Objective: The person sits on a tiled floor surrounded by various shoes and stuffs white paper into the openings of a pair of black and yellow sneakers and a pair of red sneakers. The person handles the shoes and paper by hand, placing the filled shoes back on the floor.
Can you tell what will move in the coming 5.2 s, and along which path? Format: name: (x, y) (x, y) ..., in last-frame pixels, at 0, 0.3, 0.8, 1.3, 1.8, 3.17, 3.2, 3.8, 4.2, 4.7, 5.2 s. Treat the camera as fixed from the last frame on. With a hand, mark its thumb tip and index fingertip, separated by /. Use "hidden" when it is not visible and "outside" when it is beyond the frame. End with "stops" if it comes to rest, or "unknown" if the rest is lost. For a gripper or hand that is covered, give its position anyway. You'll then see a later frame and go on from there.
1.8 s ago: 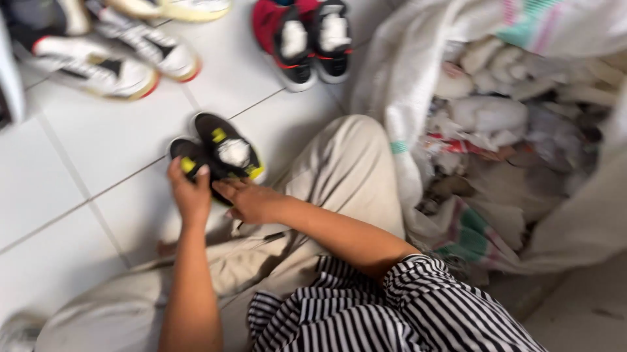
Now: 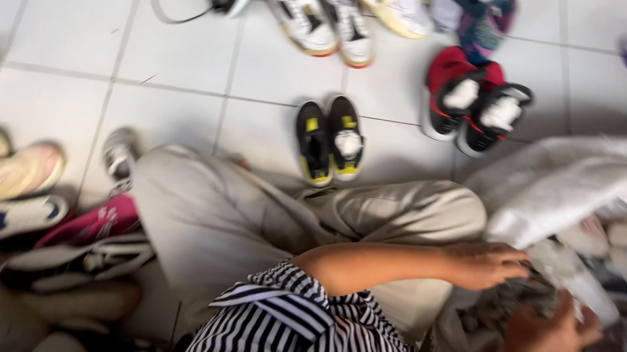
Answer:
black and yellow sneaker: (313, 143) (313, 143) (313, 143) (313, 143) (313, 143) (313, 143) (313, 143) (305, 126) (303, 136) (306, 138) (296, 140)
crumpled black-and-white printed paper: (524, 298) (502, 239) (325, 158) (339, 153) (325, 145) (316, 139) (316, 139) (308, 136) (306, 139) (321, 145) (315, 148)
left hand: (503, 279)/(527, 274) (478, 270)/(499, 222) (332, 172)/(326, 150) (339, 168)/(329, 147) (317, 134)/(310, 133) (310, 134)/(303, 128) (312, 135)/(303, 128) (312, 146)/(286, 125) (314, 151)/(294, 125) (306, 149)/(303, 120) (301, 143)/(306, 118)
right hand: (535, 303)/(559, 292) (483, 246)/(490, 222) (323, 183)/(326, 162) (345, 173)/(350, 150) (343, 153)/(342, 135) (318, 156)/(330, 131) (318, 157)/(332, 132) (316, 152)/(328, 134) (321, 154)/(323, 139) (314, 163)/(333, 141) (326, 157)/(326, 135)

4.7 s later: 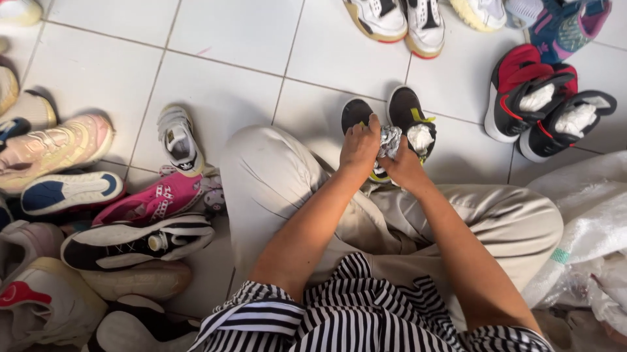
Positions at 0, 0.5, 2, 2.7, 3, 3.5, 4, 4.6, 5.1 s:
black and yellow sneaker: (364, 132) (356, 133) (361, 144) (343, 138) (342, 141) (357, 135) (366, 134) stops
crumpled black-and-white printed paper: (388, 142) (382, 145) (376, 155) (362, 147) (357, 144) (376, 140) (382, 146) (392, 143) (397, 142)
keychain with plush charm and purple clip: (214, 198) (214, 198) hidden (548, 35) (565, 47) (565, 47) (565, 47) (565, 47) hidden
left hand: (368, 144)/(372, 114) (368, 138)/(380, 113) (207, 158)/(210, 139) (550, 51)/(549, 12) (618, 105)/outside (362, 140)/(355, 128) (376, 140)/(368, 131) (372, 148)/(374, 137) (384, 161)/(380, 136)
right hand: (382, 160)/(401, 138) (390, 154)/(394, 131) (390, 169)/(385, 156) (382, 162)/(382, 157) (378, 160)/(384, 149) (384, 151)/(393, 137) (394, 157)/(391, 158) (401, 159)/(399, 156) (396, 144)/(396, 153)

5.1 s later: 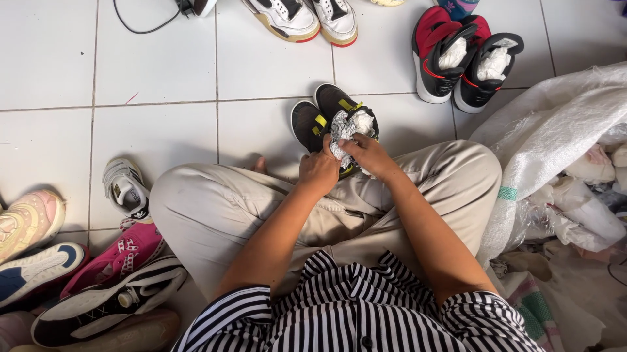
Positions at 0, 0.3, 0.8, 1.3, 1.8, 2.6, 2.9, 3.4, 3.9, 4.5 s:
black and yellow sneaker: (315, 133) (308, 139) (306, 139) (307, 141) (317, 129) (326, 133) (323, 132) (323, 124) (329, 124) (326, 118)
crumpled black-and-white printed paper: (342, 136) (333, 132) (331, 133) (327, 142) (329, 140) (333, 137) stops
left hand: (336, 157)/(326, 134) (328, 160)/(321, 136) (324, 149)/(316, 129) (312, 138)/(311, 137) (325, 137)/(326, 130) (336, 142)/(311, 136) (332, 143)/(315, 127) (325, 142)/(315, 122) (321, 143)/(312, 122) (330, 140)/(322, 126)
right hand: (341, 138)/(347, 146) (343, 151)/(344, 138) (338, 153)/(341, 144) (335, 154)/(331, 136) (344, 156)/(341, 153) (377, 117)/(370, 119) (354, 130)/(346, 125) (340, 155)/(333, 141) (334, 170)/(334, 158) (335, 159)/(336, 153)

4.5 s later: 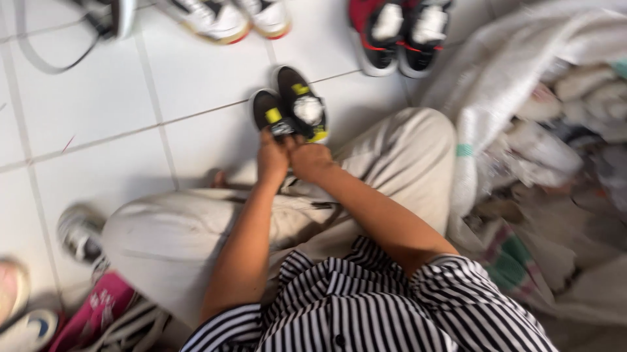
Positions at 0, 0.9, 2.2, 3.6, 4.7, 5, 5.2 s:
black and yellow sneaker: (273, 120) (299, 129) (299, 129) (274, 127) stops
pink and white paper scrap: hidden hidden (516, 179) hidden (291, 140) stops
left hand: (282, 141)/(271, 129) (503, 184)/(513, 184) (456, 143)/(460, 127) (275, 142)/(275, 136) (281, 146)/(264, 138) stops
right hand: (293, 159)/(293, 152) (498, 216)/(512, 194) (510, 180)/(508, 176) (292, 148)/(293, 145) (298, 159)/(295, 147) (296, 160)/(291, 145) (298, 162)/(288, 140)

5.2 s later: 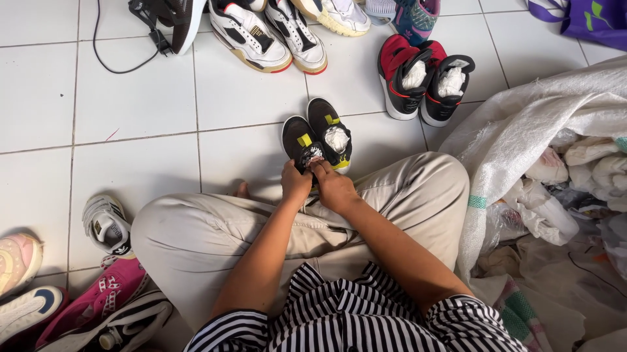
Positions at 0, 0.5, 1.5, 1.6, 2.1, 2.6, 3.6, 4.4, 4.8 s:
black and yellow sneaker: (303, 149) (304, 147) (304, 148) (304, 140) (304, 136) (315, 125) (335, 111) (328, 119) (346, 101)
black and yellow sneaker: (330, 134) (330, 134) (330, 131) (332, 128) (332, 129) (339, 114) (362, 105) (360, 104) (370, 85)
red and black high-top sneaker: (446, 85) (446, 85) (446, 85) (446, 85) (446, 85) (446, 85) (444, 82) (443, 98) (443, 98)
pink and white paper scrap: (315, 161) (317, 159) (311, 161) (310, 157) (306, 150) (322, 140) hidden (336, 131) (354, 107)
left hand: (304, 167)/(291, 160) (304, 164)/(295, 159) (298, 161)/(290, 150) (296, 159)/(290, 147) (319, 156)/(282, 145) (327, 156)/(294, 131) (367, 146)/(365, 114) (341, 154)/(311, 126) (358, 132)/(333, 106)
right hand: (318, 185)/(313, 163) (319, 181)/(312, 164) (332, 161)/(342, 134) (331, 160)/(342, 134) (345, 143)/(355, 129) (338, 149)/(345, 136) (435, 106)/(447, 94) (357, 144)/(361, 127) (368, 120)/(373, 109)

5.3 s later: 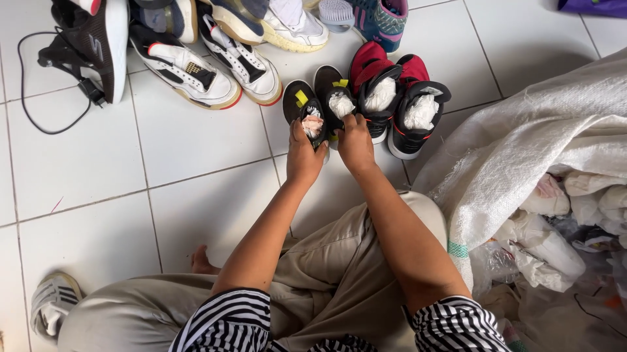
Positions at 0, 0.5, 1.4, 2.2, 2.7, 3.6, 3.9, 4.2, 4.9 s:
black and yellow sneaker: (306, 116) (307, 102) (317, 107) stops
black and yellow sneaker: (335, 100) (342, 87) (318, 148) (318, 148) (318, 148) hidden hidden hidden hidden
pink and white paper scrap: (312, 126) (317, 113) (303, 140) (303, 140) (303, 140) hidden hidden hidden hidden
left hand: (324, 144)/(298, 120) (327, 130)/(300, 106) (104, 229)/(113, 215) outside (17, 298)/(21, 277) outside outside outside outside
right hand: (337, 132)/(346, 120) (338, 133)/(341, 102) outside outside outside outside outside outside outside

